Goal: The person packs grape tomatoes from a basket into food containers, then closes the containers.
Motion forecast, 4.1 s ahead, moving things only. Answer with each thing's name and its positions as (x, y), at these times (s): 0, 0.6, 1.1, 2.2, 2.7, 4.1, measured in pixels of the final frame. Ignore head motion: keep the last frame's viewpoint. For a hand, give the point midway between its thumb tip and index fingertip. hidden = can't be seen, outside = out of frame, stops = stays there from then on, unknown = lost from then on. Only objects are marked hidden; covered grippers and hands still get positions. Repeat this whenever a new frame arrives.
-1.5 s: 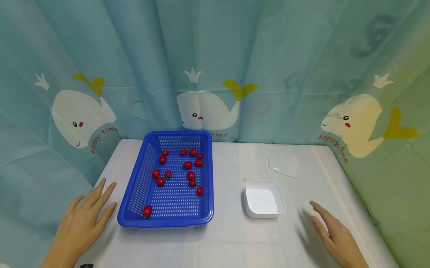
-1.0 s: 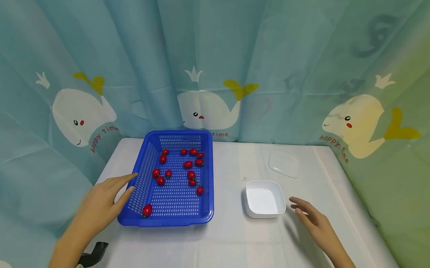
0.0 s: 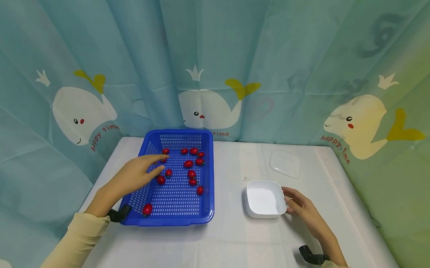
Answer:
white square food container: (265, 199) (265, 199) (265, 199) (262, 194) (258, 189) (254, 188)
red grape tomato: (188, 164) (188, 164) (188, 164) (189, 163) (190, 162) (196, 154)
left hand: (165, 164) (178, 158) (183, 158) (188, 164) (189, 163) (196, 156)
right hand: (283, 194) (282, 194) (282, 195) (278, 190) (273, 185) (269, 184)

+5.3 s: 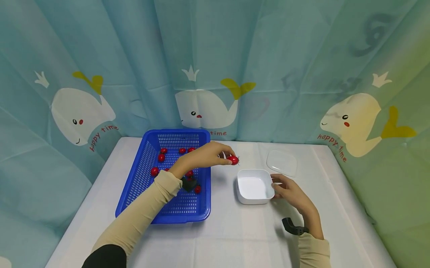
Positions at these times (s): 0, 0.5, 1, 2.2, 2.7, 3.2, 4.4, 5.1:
red grape tomato: (233, 160) (245, 169) (250, 179) (246, 191) (246, 194) stops
left hand: (234, 162) (245, 170) (250, 179) (245, 191) (247, 193) (252, 187) (213, 135) (191, 137)

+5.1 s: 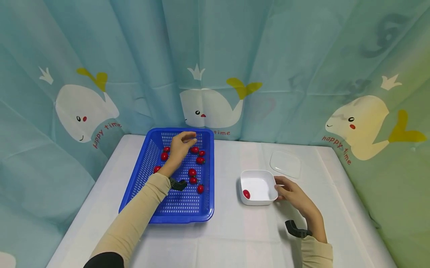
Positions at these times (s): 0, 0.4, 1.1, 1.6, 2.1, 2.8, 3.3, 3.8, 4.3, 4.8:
red grape tomato: (185, 150) (185, 150) (185, 150) (186, 150) (186, 148) (191, 139) (204, 139) (225, 146) (246, 149) (262, 162)
left hand: (195, 137) (187, 143) (184, 149) (186, 150) (187, 148) (192, 140) (205, 139) (226, 147) (247, 150) (264, 163)

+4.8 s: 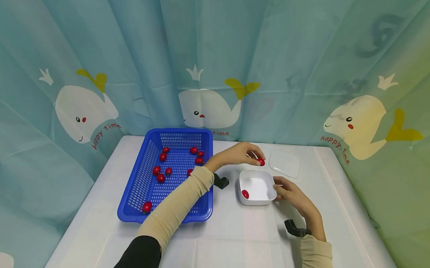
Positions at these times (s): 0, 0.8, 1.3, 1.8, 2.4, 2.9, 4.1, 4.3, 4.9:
red grape tomato: (261, 162) (263, 183) (257, 191) (253, 195) stops
left hand: (262, 163) (264, 184) (258, 192) (254, 196) (253, 197) (258, 196) (224, 142) (212, 138) (204, 143)

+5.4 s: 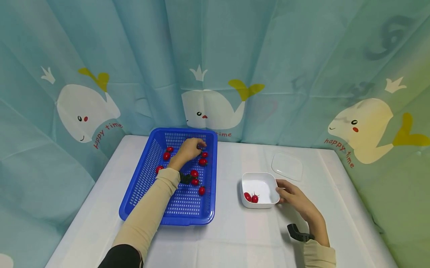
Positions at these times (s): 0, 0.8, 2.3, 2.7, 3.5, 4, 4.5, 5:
red grape tomato: hidden (200, 152) (211, 142) (220, 144) (243, 155) (257, 168) (262, 180) (263, 187)
left hand: (203, 148) (201, 154) (213, 140) (221, 141) (244, 153) (258, 166) (264, 178) (265, 187)

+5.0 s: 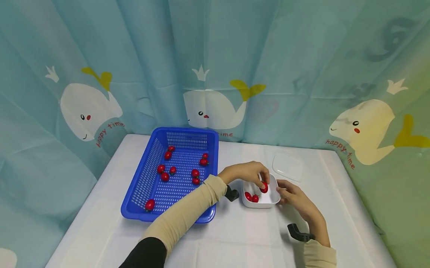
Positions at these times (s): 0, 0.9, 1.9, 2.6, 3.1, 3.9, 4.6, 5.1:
red grape tomato: (264, 187) (261, 194) (260, 196) (268, 196) stops
left hand: (266, 187) (264, 196) (263, 197) (265, 192) (257, 175) (221, 159) (199, 167) (197, 174)

